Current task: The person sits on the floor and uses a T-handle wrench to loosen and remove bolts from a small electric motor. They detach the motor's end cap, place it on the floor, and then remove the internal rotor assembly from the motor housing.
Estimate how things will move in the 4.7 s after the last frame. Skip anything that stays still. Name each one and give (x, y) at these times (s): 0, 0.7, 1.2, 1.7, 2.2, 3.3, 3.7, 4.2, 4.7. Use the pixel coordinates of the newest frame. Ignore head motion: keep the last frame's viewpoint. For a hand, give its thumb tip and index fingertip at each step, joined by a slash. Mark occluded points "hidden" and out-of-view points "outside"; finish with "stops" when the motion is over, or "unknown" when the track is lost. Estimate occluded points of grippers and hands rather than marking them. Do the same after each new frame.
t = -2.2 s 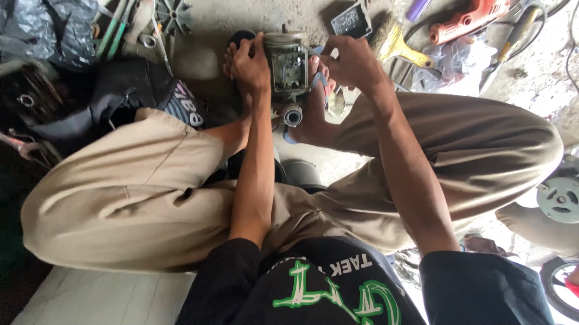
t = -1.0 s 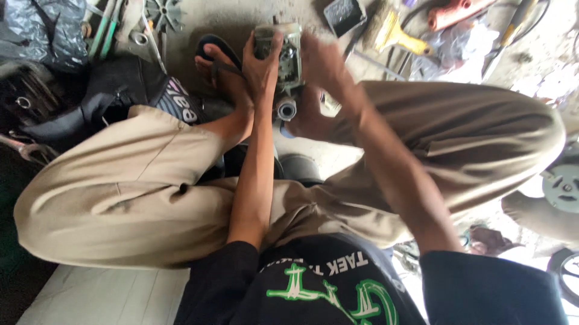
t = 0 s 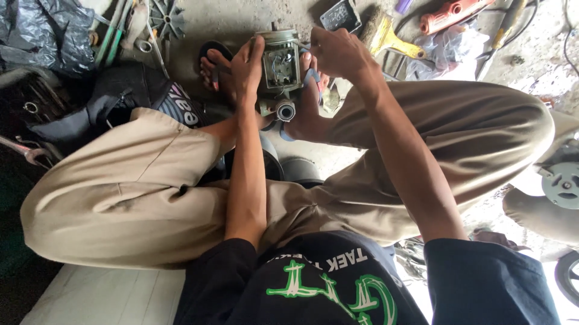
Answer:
round metal end cap: (279, 35) (275, 34) (276, 35) (273, 33) (269, 25) (277, 36) stops
wooden-handled screwdriver: (312, 49) (304, 43) (303, 53) (301, 48) hidden (306, 53) (300, 52) (297, 52) (293, 31)
left hand: (255, 39)/(260, 42) (258, 37)/(254, 50) (256, 37)/(254, 49) (250, 37)/(254, 47) (247, 38)/(254, 43) (254, 34)/(247, 31) (277, 41)/(244, 38) (266, 38)/(249, 34) (264, 37)/(250, 36)
right hand: (319, 48)/(316, 47) (313, 46)/(312, 45) (310, 56)/(308, 55) (306, 50)/(303, 47) (310, 34)/(306, 26) (307, 58)/(312, 57) (303, 58)/(305, 55) (300, 55)/(302, 49) (299, 27)/(303, 19)

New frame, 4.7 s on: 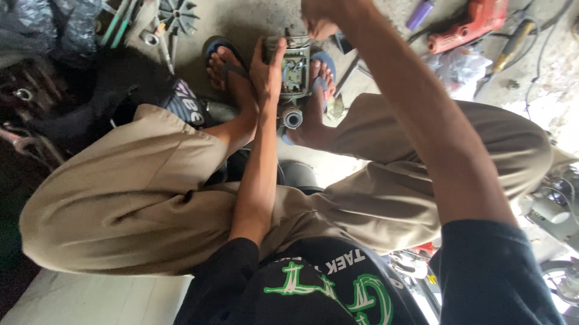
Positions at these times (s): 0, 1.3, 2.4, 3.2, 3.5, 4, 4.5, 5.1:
wooden-handled screwdriver: (308, 37) (326, 62) (305, 33) (319, 59) (315, 61) (315, 61) (306, 34) (319, 61)
left hand: (281, 43)/(264, 39) (274, 41)/(274, 40) (263, 43)/(265, 46) (267, 36)/(266, 35) (288, 45)/(267, 35) (292, 47)/(270, 40) (285, 45)/(266, 42) (261, 44)/(269, 52)
right hand: (314, 34)/(318, 26) (330, 63)/(330, 67) (321, 30)/(326, 29) (325, 63)/(326, 65) (322, 64)/(322, 69) (319, 60)/(322, 65) (315, 35)/(319, 33) (324, 64)/(326, 63)

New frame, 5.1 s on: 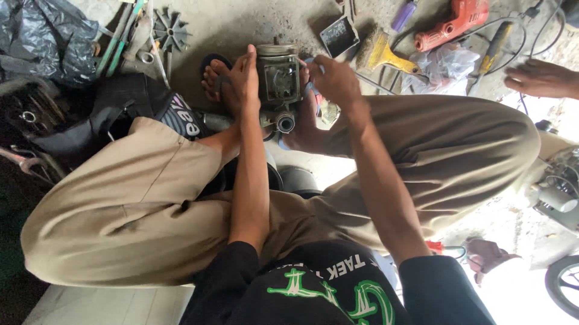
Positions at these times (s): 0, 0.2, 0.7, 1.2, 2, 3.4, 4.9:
round metal end cap: (277, 50) (274, 50) (277, 48) (279, 44) (279, 45) outside outside
wooden-handled screwdriver: (307, 62) (304, 69) (323, 87) (319, 74) (336, 25) hidden hidden
bunch of long bolts: (348, 10) (348, 10) (348, 10) (348, 10) (348, 10) (348, 10) outside
left hand: (249, 49)/(259, 57) (250, 50)/(255, 54) (265, 53)/(257, 53) (267, 52)/(257, 56) (258, 47)/(253, 46) outside outside
right hand: (311, 64)/(313, 63) (309, 70)/(310, 72) (301, 69)/(307, 74) (306, 62)/(304, 68) (317, 23)/(315, 23) (364, 2)/outside outside

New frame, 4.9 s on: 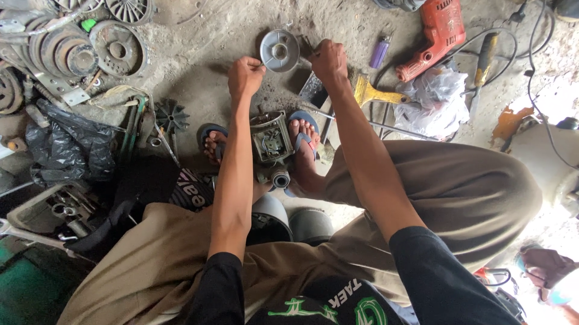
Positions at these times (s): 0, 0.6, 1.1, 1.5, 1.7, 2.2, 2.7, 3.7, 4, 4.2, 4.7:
black square terminal box cover: (313, 90) (313, 90) (313, 90) (313, 90) (313, 90) (313, 90) (313, 90) (302, 90) (310, 48) (308, 35) (312, 18)
bunch of long bolts: (308, 49) (310, 40) (289, 44) (271, 41) (270, 41) (270, 40) (274, 40) (267, 41) stops
left hand: (263, 67)/(259, 64) (263, 65)/(259, 66) (263, 69)/(259, 65) (259, 60)/(251, 46) (257, 59)/(252, 48) (261, 49)/(254, 44) (267, 49)/(261, 43) (250, 125)/(226, 127) (288, 147)/(245, 142) (287, 141)/(248, 142) (287, 149)/(249, 143)
right hand: (313, 56)/(317, 50) (313, 48)/(314, 47) (295, 48)/(289, 38) (294, 41)/(288, 33) (298, 41)/(293, 34) (286, 56)/(285, 56) (282, 51)/(279, 46) (319, 87)/(314, 77) (324, 54)/(324, 47) (325, 33)/(325, 23) (329, 30)/(329, 8)

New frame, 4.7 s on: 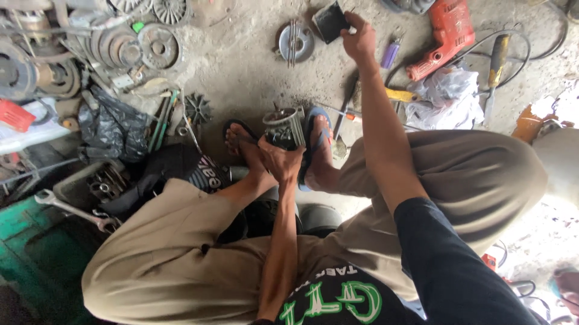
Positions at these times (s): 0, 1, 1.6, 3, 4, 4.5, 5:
green electric pump motor: (284, 132) (320, 161) (328, 227) (319, 222) (306, 191) (315, 178) (313, 182)
black square terminal box cover: (330, 23) (327, 39) stops
left hand: (302, 143)/(267, 137) (309, 201)/(279, 161) (325, 281)/(308, 220) (314, 270)/(294, 223) (285, 188)/(259, 175) (246, 170)/(250, 163) (284, 201)/(266, 185)
right hand: (346, 33)/(346, 13) (392, 174)/(308, 100) (426, 235)/(364, 196) (346, 269)/(368, 195) (352, 178)/(325, 177) (368, 187)/(349, 172) (360, 186)/(331, 186)

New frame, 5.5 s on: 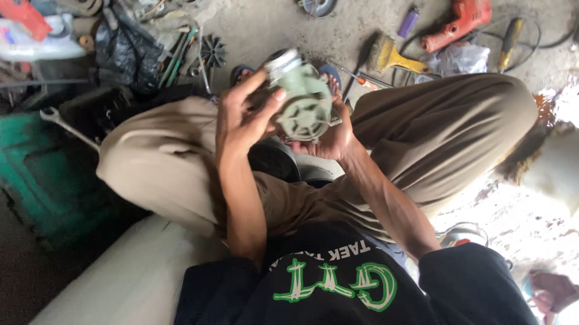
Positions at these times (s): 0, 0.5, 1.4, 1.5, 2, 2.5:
green electric pump motor: (299, 101) (338, 99) (317, 81) (325, 77) (329, 78) (315, 86)
left hand: (290, 93)/(275, 72) (341, 80)/(327, 81) (301, 68)/(290, 46) (289, 66)/(279, 55) (285, 72)/(278, 63) (300, 73)/(282, 70)
right hand: (333, 97)/(298, 106) (323, 108)/(275, 125) (359, 87)/(324, 75) (372, 81)/(351, 67) (380, 79)/(364, 77) (360, 74)/(328, 74)

